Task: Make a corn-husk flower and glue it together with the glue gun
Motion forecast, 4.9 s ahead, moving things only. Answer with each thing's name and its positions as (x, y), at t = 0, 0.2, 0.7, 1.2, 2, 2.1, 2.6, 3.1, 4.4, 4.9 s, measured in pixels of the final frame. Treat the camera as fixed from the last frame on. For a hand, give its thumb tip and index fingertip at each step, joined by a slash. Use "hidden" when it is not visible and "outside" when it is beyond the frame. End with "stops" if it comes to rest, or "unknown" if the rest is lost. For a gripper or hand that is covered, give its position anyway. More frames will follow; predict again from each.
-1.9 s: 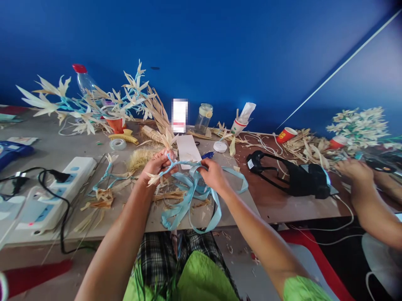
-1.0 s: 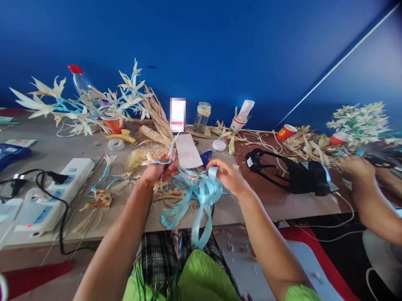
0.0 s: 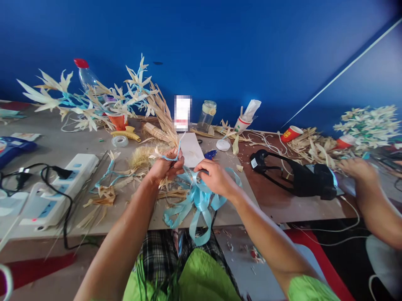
corn-husk flower sprig with blue-wrapped stem: (170, 157) (170, 157) (161, 149) (153, 136) (186, 149) (186, 149) (175, 147) (172, 139) (127, 148) (128, 147)
long light-blue ribbon: (197, 199) (198, 200) (204, 194) (200, 193) (195, 188) (195, 190) (195, 192) (199, 192) hidden (218, 192)
left hand: (180, 151)/(180, 158) (182, 152)/(182, 158) (167, 144)/(166, 149) (161, 141)/(161, 148) (188, 154)/(189, 161) (188, 154)/(188, 161) (181, 156)/(180, 161) (183, 149)/(180, 155) (127, 137)/(129, 144) (128, 136)/(130, 145)
right hand: (202, 172)/(195, 174) (198, 172)/(194, 174) (229, 166)/(228, 168) (213, 160)/(214, 160) (195, 160)/(195, 161) (194, 164)/(194, 164) (197, 167)/(195, 164) (227, 150)/(225, 148) unknown

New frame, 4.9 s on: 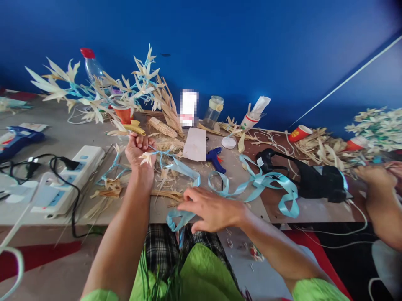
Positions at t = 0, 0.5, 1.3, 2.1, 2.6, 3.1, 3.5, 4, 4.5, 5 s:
corn-husk flower sprig with blue-wrapped stem: (133, 140) (170, 138) (162, 137) (154, 130) (179, 141) (180, 143) (183, 145) (187, 147) (182, 145) (173, 139)
long light-blue ribbon: (223, 189) (209, 195) (227, 164) (235, 153) (202, 175) (202, 176) (203, 176) (212, 170) (216, 173) (216, 172)
left hand: (133, 130)/(135, 139) (172, 138)/(171, 146) (166, 134)/(165, 141) (161, 133)/(161, 139) (185, 143)/(184, 147) (188, 146)/(187, 151) (192, 151)/(191, 155) (192, 153)/(190, 159) (188, 149)/(185, 155) (177, 143)/(174, 149)
right hand: (188, 222)/(182, 212) (236, 142)/(221, 154) (272, 118)/(260, 124) (295, 116)/(274, 127) (216, 131)/(195, 144) (226, 133)/(207, 136) (227, 133)/(204, 138) (254, 136)/(241, 132) (278, 141)/(267, 136) (253, 134)/(250, 135)

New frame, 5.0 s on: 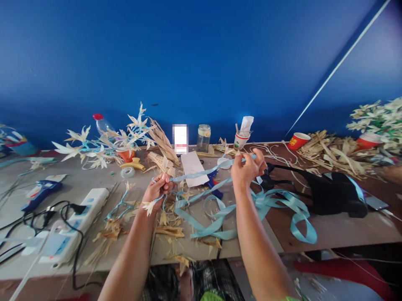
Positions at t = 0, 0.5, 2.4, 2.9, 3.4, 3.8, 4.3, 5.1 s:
corn-husk flower sprig with blue-wrapped stem: (163, 174) (168, 174) (134, 164) (144, 162) (132, 164) (177, 169) (192, 168) (186, 171)
long light-blue ribbon: (210, 199) (205, 210) (219, 203) (215, 192) (211, 194) (225, 203) stops
left hand: (166, 177)/(166, 182) (173, 178)/(174, 183) (140, 166)/(144, 169) (151, 168)/(150, 171) (139, 167)/(140, 170) (180, 177)/(178, 183) (179, 176)/(180, 174) (188, 178)/(187, 177)
right hand: (239, 156)/(238, 157) (185, 182)/(182, 172) (169, 202)/(170, 190) (209, 161)/(215, 155) (213, 162)/(212, 158) (183, 177)/(182, 175) (191, 170)/(194, 172) (187, 174)/(189, 175)

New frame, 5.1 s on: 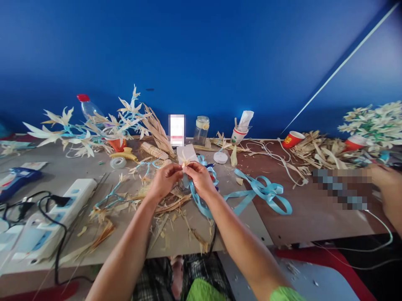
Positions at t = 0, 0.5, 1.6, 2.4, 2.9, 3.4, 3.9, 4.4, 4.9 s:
corn-husk flower sprig with blue-wrapped stem: (182, 165) (177, 166) (168, 163) (131, 158) (127, 159) (102, 173) (134, 159) (173, 165) (172, 163)
long light-blue ribbon: (210, 201) (202, 196) (204, 195) (206, 184) (206, 184) (204, 186) (204, 186) (209, 193) (207, 194)
left hand: (184, 172)/(183, 170) (183, 175)/(183, 169) (175, 171)/(172, 172) (141, 158)/(139, 162) (132, 159)/(130, 164) (117, 165)/(111, 171) (147, 161)/(143, 164) (176, 170)/(174, 173) (176, 170)/(172, 168)
right hand: (184, 167)/(185, 169) (198, 161)/(199, 157) (196, 163)/(195, 158) (221, 148)/(219, 156) (210, 154)/(209, 161) (228, 152)/(224, 156) (233, 153)/(236, 151) (178, 174)/(174, 173) (186, 167)/(185, 167)

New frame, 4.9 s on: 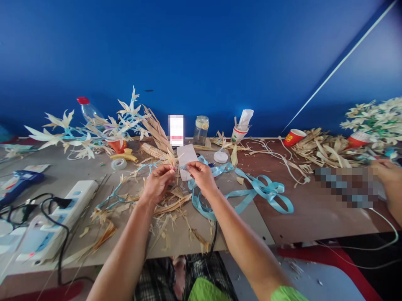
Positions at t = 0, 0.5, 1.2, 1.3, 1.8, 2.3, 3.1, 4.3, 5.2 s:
corn-husk flower sprig with blue-wrapped stem: (171, 163) (175, 164) (178, 164) (178, 164) (177, 165) (179, 164) (176, 162) (159, 160) (158, 158)
long light-blue ribbon: (207, 194) (208, 194) (209, 194) (209, 195) (209, 196) (209, 195) (210, 195) (213, 196) (261, 235)
left hand: (176, 171)/(172, 169) (180, 173)/(179, 172) (181, 174)/(179, 170) (181, 174)/(178, 170) (178, 173)/(176, 170) (179, 174)/(177, 169) (177, 170)/(174, 167) (161, 169)/(157, 173) (161, 167)/(156, 172)
right hand: (186, 167)/(185, 167) (185, 167)/(184, 167) (185, 167)/(183, 166) (185, 167)/(183, 166) (181, 173)/(180, 172) (184, 170)/(182, 171) (186, 166)/(183, 170) (211, 173)/(202, 165) unknown

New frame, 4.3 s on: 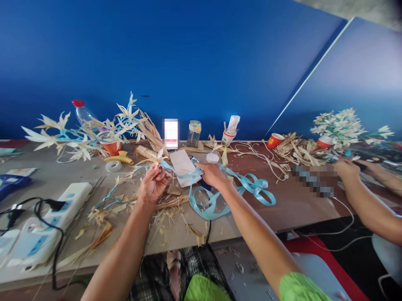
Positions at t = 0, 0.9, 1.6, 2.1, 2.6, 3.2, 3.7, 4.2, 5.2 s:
corn-husk flower sprig with blue-wrapped stem: (157, 160) (157, 158) (161, 159) (163, 159) (163, 160) (160, 159) (162, 160) (167, 161) (168, 162)
long light-blue ribbon: (207, 192) (248, 221) (212, 210) (211, 209) (219, 209) (217, 217) (214, 230) stops
small blue glue gun: (203, 177) (203, 177) (203, 177) (202, 172) (230, 146) (255, 127) (204, 171) (196, 175) (196, 174)
left hand: (159, 168)/(155, 172) (159, 166)/(155, 171) (162, 167)/(158, 170) (162, 168)/(159, 169) (163, 168)/(160, 169) (161, 167)/(158, 169) (163, 168)/(159, 169) (167, 168)/(164, 170) (168, 167)/(165, 170)

